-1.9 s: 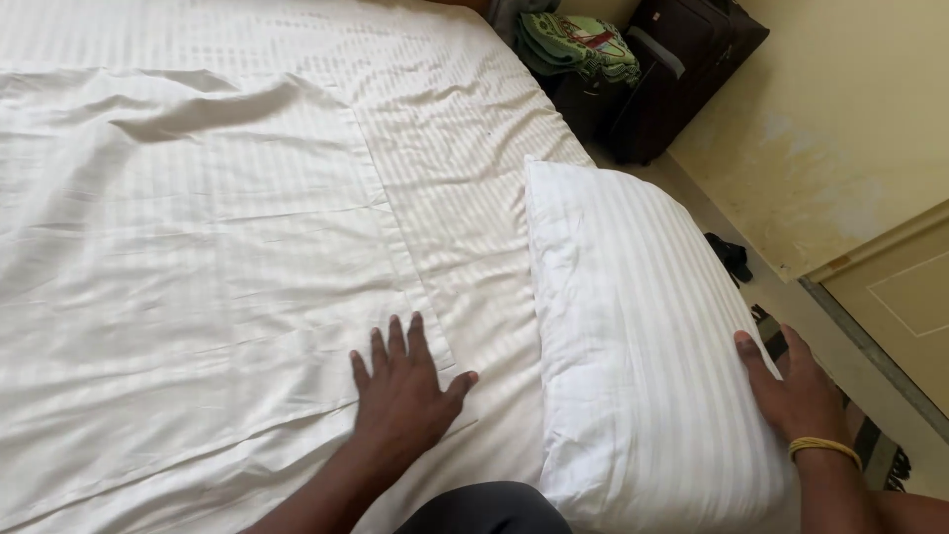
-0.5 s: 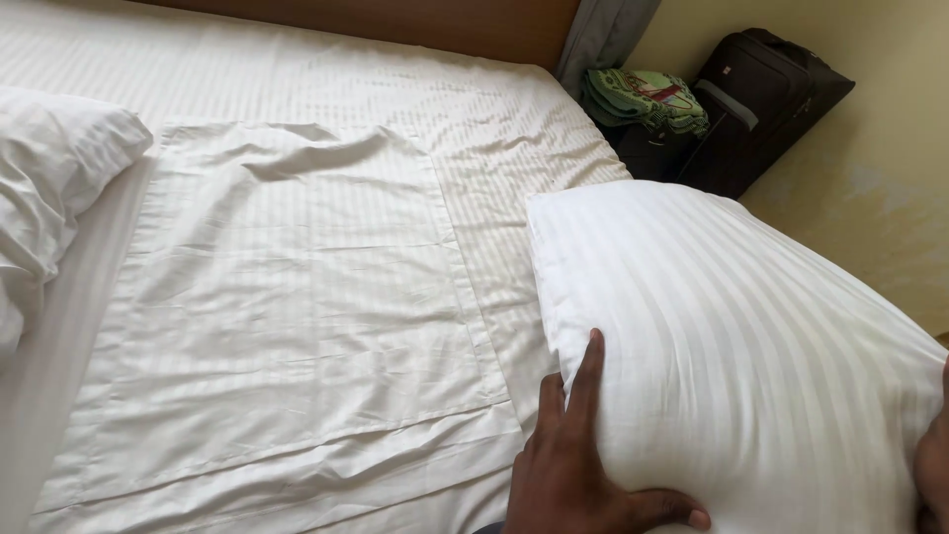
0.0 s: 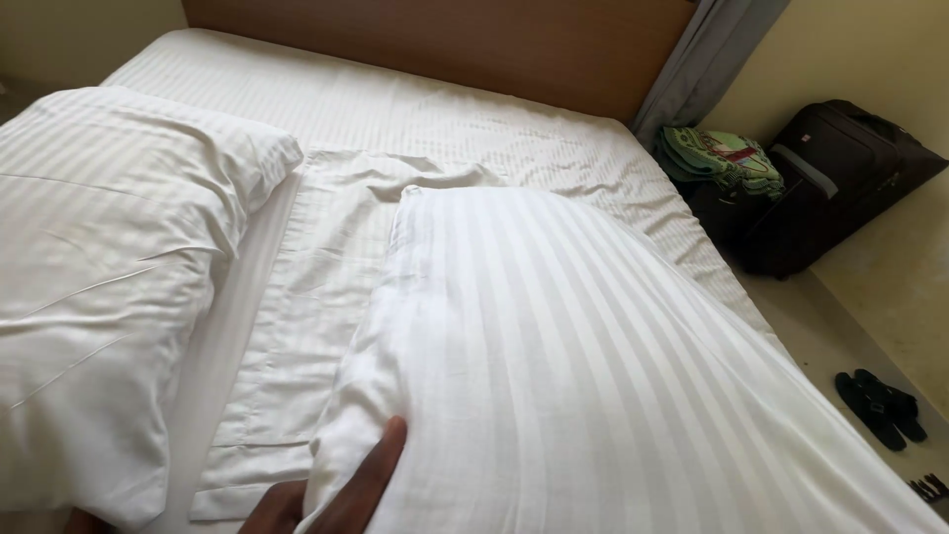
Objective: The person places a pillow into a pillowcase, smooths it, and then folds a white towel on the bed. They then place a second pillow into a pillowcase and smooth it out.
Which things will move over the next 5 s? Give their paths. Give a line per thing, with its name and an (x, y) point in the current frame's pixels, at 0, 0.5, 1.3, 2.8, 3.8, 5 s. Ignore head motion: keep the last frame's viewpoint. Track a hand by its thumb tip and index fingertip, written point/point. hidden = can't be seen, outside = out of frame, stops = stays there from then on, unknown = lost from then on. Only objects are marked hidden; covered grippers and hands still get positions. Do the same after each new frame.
bare white striped pillow: (691, 469) outside (282, 490) outside (275, 486) (275, 486)
white pillowcase with flat border: (326, 289) (326, 289) (326, 289) (355, 289) (354, 268) (347, 256)

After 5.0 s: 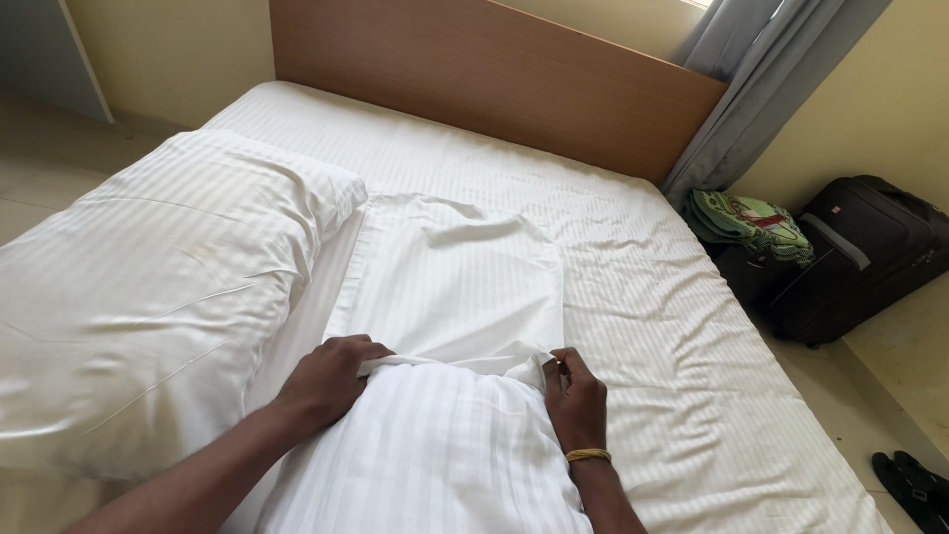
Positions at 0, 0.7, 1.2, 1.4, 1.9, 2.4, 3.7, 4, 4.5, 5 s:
bare white striped pillow: (430, 467) (430, 467) (430, 467) (430, 467) (430, 467) (430, 467) (447, 465) (463, 467) (458, 484) (407, 483)
white pillowcase with flat border: (452, 289) (458, 304) (456, 297) (458, 291) (453, 299) (451, 296) (459, 295) (458, 309) (470, 330) (462, 322)
left hand: (376, 379)/(391, 362) (324, 401)/(321, 401) (328, 360)/(330, 379) (332, 392)/(346, 375) (341, 397)/(317, 385) (305, 402)/(301, 400) (444, 376)/(445, 355) (496, 388)/(492, 380) (473, 451)/(527, 420) (318, 409)/(335, 355)
right hand: (551, 359)/(554, 363) (592, 453)/(602, 448) (577, 477)/(571, 473) (576, 479)/(582, 480) (587, 487)/(590, 487) (576, 464)/(589, 440) (449, 401)/(478, 366) (498, 394)/(530, 408) (522, 400)/(532, 399) (447, 405)/(487, 419)

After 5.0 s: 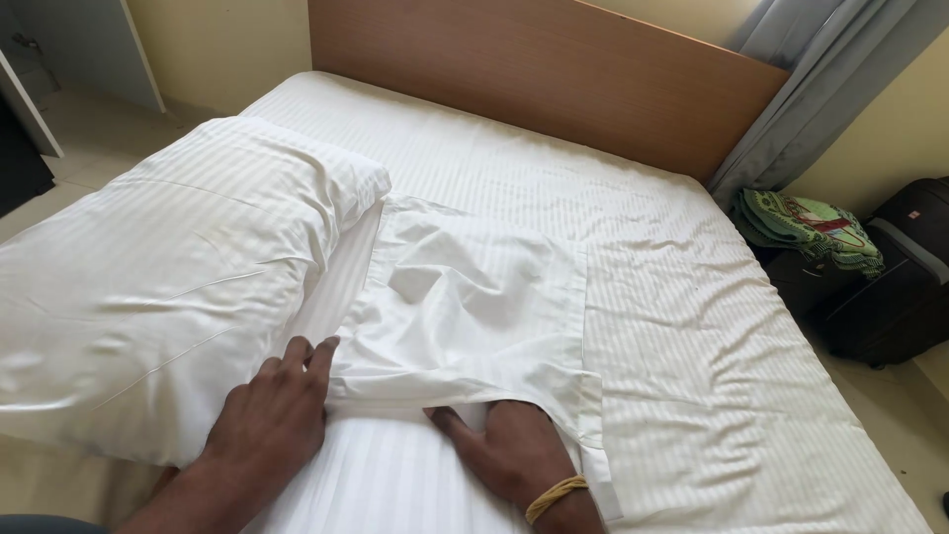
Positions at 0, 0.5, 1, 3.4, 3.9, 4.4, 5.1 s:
bare white striped pillow: (400, 482) (399, 477) (400, 460) hidden hidden hidden (376, 438)
white pillowcase with flat border: (472, 319) (457, 316) (458, 307) (458, 319) (457, 327) (468, 321) (419, 306)
left hand: (318, 401)/(338, 347) (306, 404)/(310, 346) (286, 404)/(303, 353) (590, 442)/(595, 433) (636, 468)/(640, 475) (355, 356)/(352, 308) (310, 384)/(301, 388)
right hand: (449, 404)/(492, 420) (424, 404)/(482, 447) (451, 390)/(467, 399) unknown

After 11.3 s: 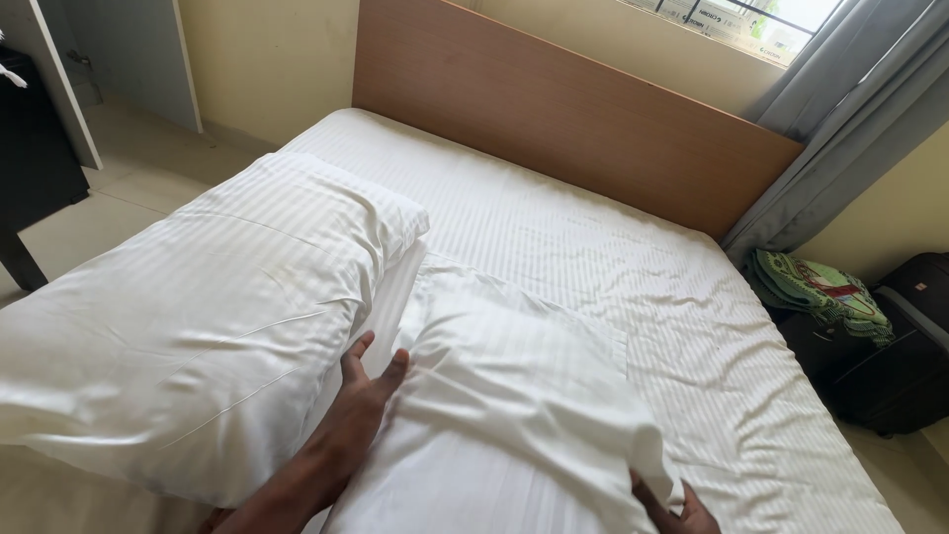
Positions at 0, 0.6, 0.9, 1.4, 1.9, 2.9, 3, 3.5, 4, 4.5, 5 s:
bare white striped pillow: (467, 482) (458, 453) (481, 456) (495, 474) (498, 506) (511, 483) (503, 480) (463, 463) (468, 487) (453, 498) (480, 521)
white pillowcase with flat border: (512, 378) (518, 345) (520, 342) (517, 353) (541, 357) (574, 387) (573, 385) (541, 368) (523, 358) (508, 357) (507, 373)
left hand: (406, 359)/(365, 353) (417, 393)/(424, 391) (435, 366)/(445, 374) (422, 416)/(419, 423) (403, 444)/(387, 451) (680, 531)/(676, 522) (685, 529)/(679, 517) (675, 529)/(668, 517) (404, 412)/(382, 378) (391, 408)/(375, 417) (384, 490)/(362, 498)
right hand: (641, 458)/(653, 451) (414, 472)/(472, 398) (387, 460)/(456, 378) (460, 422)/(456, 405) (517, 446)/(521, 415) outside/(650, 517) outside/(643, 512) (610, 524)/(620, 509) (530, 483)/(561, 442) (375, 487)/(416, 406) (404, 488)/(437, 427)

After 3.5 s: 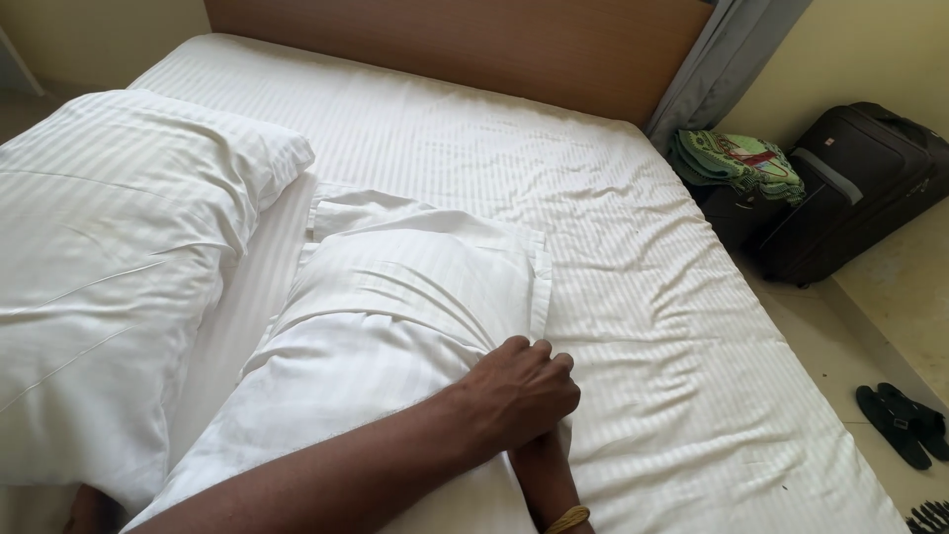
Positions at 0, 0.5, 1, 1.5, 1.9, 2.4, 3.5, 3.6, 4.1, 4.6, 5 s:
bare white striped pillow: (356, 393) (285, 413) (282, 428) (320, 444) (301, 467) (339, 442) (361, 421) (362, 422) (333, 417) (358, 430) (358, 430)
white pillowcase with flat border: (415, 282) (383, 272) (362, 273) (346, 287) (355, 288) (379, 283) (405, 287) (407, 287) (412, 286) (383, 271) (369, 274)
left hand: (540, 413)/(534, 402) (246, 350)/(223, 319) (231, 348)/(222, 362) (214, 434)/(188, 448) (231, 397)/(212, 417) (474, 341)/(468, 340) (526, 403)/(505, 397) (525, 412)/(504, 404) (519, 427)/(523, 404) (227, 357)/(222, 330) (224, 373)/(228, 374)
right hand: (509, 422)/(521, 406) (349, 395)/(395, 347) (172, 433)/(231, 339) (215, 427)/(267, 358) (350, 402)/(387, 353) (474, 417)/(522, 424) (456, 449)/(501, 390) (454, 446)/(495, 392) (474, 444)/(497, 394) (510, 372)/(528, 314) (490, 383)/(531, 354)

